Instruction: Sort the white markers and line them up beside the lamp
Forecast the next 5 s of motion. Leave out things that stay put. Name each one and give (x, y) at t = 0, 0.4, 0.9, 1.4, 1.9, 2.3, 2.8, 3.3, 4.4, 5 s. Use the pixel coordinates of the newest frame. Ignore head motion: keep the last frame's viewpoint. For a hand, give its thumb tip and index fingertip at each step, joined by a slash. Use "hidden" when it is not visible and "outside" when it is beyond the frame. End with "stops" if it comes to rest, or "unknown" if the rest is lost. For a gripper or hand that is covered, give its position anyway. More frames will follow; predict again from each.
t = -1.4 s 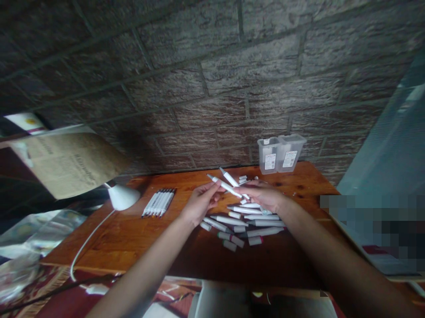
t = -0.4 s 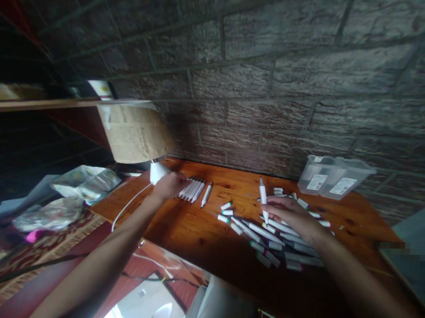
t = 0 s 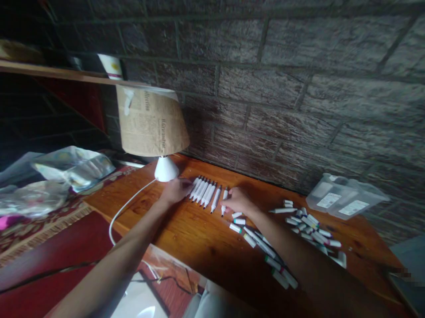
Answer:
white marker: (224, 202) (215, 200) (214, 199) stops
left hand: (195, 186)/(194, 188) (195, 187)/(194, 188) (195, 186)/(193, 187) (190, 185)/(188, 187) (191, 183)/(188, 187) (191, 185)/(188, 186) (191, 185)/(188, 186) (208, 186)/(203, 179) (203, 193)/(200, 185) (205, 193)/(202, 188)
right hand: (221, 204)/(224, 203) (212, 199)/(216, 200) (212, 198)/(218, 189) (212, 196)/(217, 187) (211, 195)/(217, 188) (244, 194)/(246, 192) (305, 200)/(302, 199) (337, 209)/(330, 209) (331, 212)/(323, 211) (330, 213)/(321, 211)

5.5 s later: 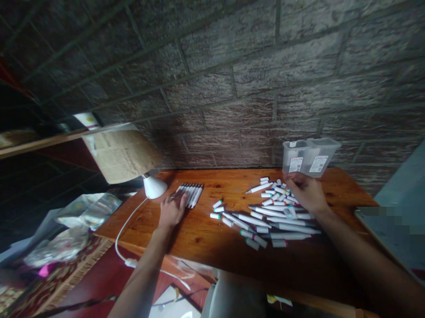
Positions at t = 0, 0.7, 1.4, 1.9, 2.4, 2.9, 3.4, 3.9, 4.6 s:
white marker: (259, 188) (259, 188) (259, 188) (255, 177) (275, 173) (270, 182) (232, 176) (199, 199) (197, 199)
left hand: (186, 196)/(186, 193) (186, 196)/(186, 193) (250, 183)/(250, 183) (252, 181)/(252, 182) (269, 182)/(270, 175) (261, 170)/(265, 179) (234, 169)/(233, 177) (203, 191)/(197, 194) (200, 193)/(185, 185)
right hand: (286, 176)/(284, 179) (285, 177)/(283, 179) (290, 173)/(286, 175) (291, 171)/(286, 171) (279, 174)/(277, 178) (275, 187)/(266, 178) (278, 182)/(278, 165) (278, 182)/(276, 168) (277, 183)/(274, 172)

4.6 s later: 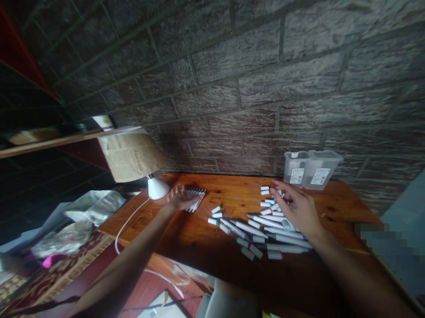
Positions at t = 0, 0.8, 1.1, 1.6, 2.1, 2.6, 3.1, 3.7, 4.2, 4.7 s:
left hand: (201, 197)/(187, 189) (200, 199)/(180, 192) (200, 200)/(179, 193) (198, 198)/(178, 192) (177, 189)/(174, 191) (176, 193)/(173, 195) (178, 191)/(175, 193) (173, 192)/(172, 192) (174, 193)/(172, 193) unknown
right hand: (275, 194)/(274, 183) (275, 193)/(272, 184) (274, 193)/(272, 185) (275, 193)/(272, 185) (275, 193)/(272, 186) (273, 195)/(270, 189) stops

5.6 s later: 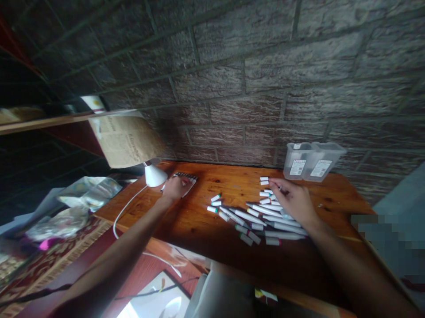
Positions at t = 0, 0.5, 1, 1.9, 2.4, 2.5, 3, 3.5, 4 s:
white marker: (248, 217) (238, 214) (236, 211) (215, 172) (215, 176) (214, 175) (224, 183) (225, 184) (225, 188)
white marker: (234, 216) (234, 216) (237, 215) (244, 214) (243, 209) (250, 202) (257, 198) (258, 193) (255, 185)
left hand: (190, 183)/(189, 185) (218, 183)/(218, 185) (215, 184)/(215, 187) (215, 169)/(215, 176) (214, 172)/(215, 180) (214, 175)/(216, 177) (219, 181)/(224, 179) (227, 186)/(223, 181) (227, 185)/(227, 184)
right hand: (272, 186)/(268, 183) (241, 218)/(242, 220) (240, 215)/(239, 215) (241, 209)/(241, 207) (242, 208)/(240, 208) (247, 199)/(246, 196) (254, 192)/(253, 188) (257, 188)/(254, 185) (261, 186)/(257, 179)

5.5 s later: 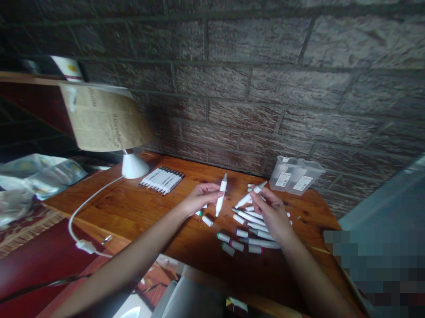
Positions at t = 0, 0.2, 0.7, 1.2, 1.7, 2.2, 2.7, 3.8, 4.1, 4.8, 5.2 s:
white marker: (221, 194) (224, 198) (180, 185) (182, 187) (179, 184) (179, 185) (173, 188) (173, 188) (173, 188) hidden hidden
white marker: (250, 195) (250, 203) (248, 206) (246, 207) (196, 194) (188, 192) (178, 189) (176, 189) (176, 190) hidden hidden
left hand: (224, 196)/(225, 193) (224, 197)/(226, 196) (185, 187)/(182, 190) (179, 192)/(175, 195) (175, 186)/(174, 190) (173, 186)/(174, 189) (151, 176)/(157, 179) (123, 182)/(136, 181) (124, 181)/(139, 180) (184, 190)/(183, 190) (183, 187)/(181, 186)
right hand: (253, 195)/(251, 194) (250, 197)/(249, 200) (247, 200)/(247, 199) (245, 202)/(245, 202) (195, 185)/(200, 183) (184, 187)/(186, 187) (179, 187)/(180, 188) (176, 186)/(181, 187) (177, 184)/(180, 188) (262, 196)/(259, 199) (250, 216)/(248, 214)

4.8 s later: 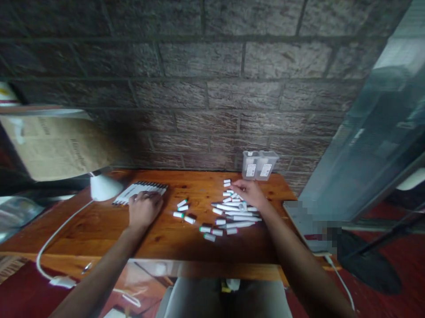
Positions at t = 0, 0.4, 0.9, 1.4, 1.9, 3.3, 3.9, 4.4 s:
white marker: (226, 208) (224, 206) (223, 195) (226, 187) (225, 187) (157, 202) stops
left hand: (161, 200)/(160, 201) (161, 198)/(159, 198) (162, 197)/(161, 195) (162, 198)/(162, 196) (161, 197)/(161, 194) (114, 197)/(131, 192) (115, 196)/(132, 191) (117, 195)/(135, 191)
right hand: (230, 189)/(229, 192) (225, 208)/(224, 207) (225, 198)/(222, 197) (225, 192)/(221, 186) (228, 185)/(226, 182) (155, 199)/(160, 194) (155, 199)/(161, 192) (193, 210)/(193, 204)

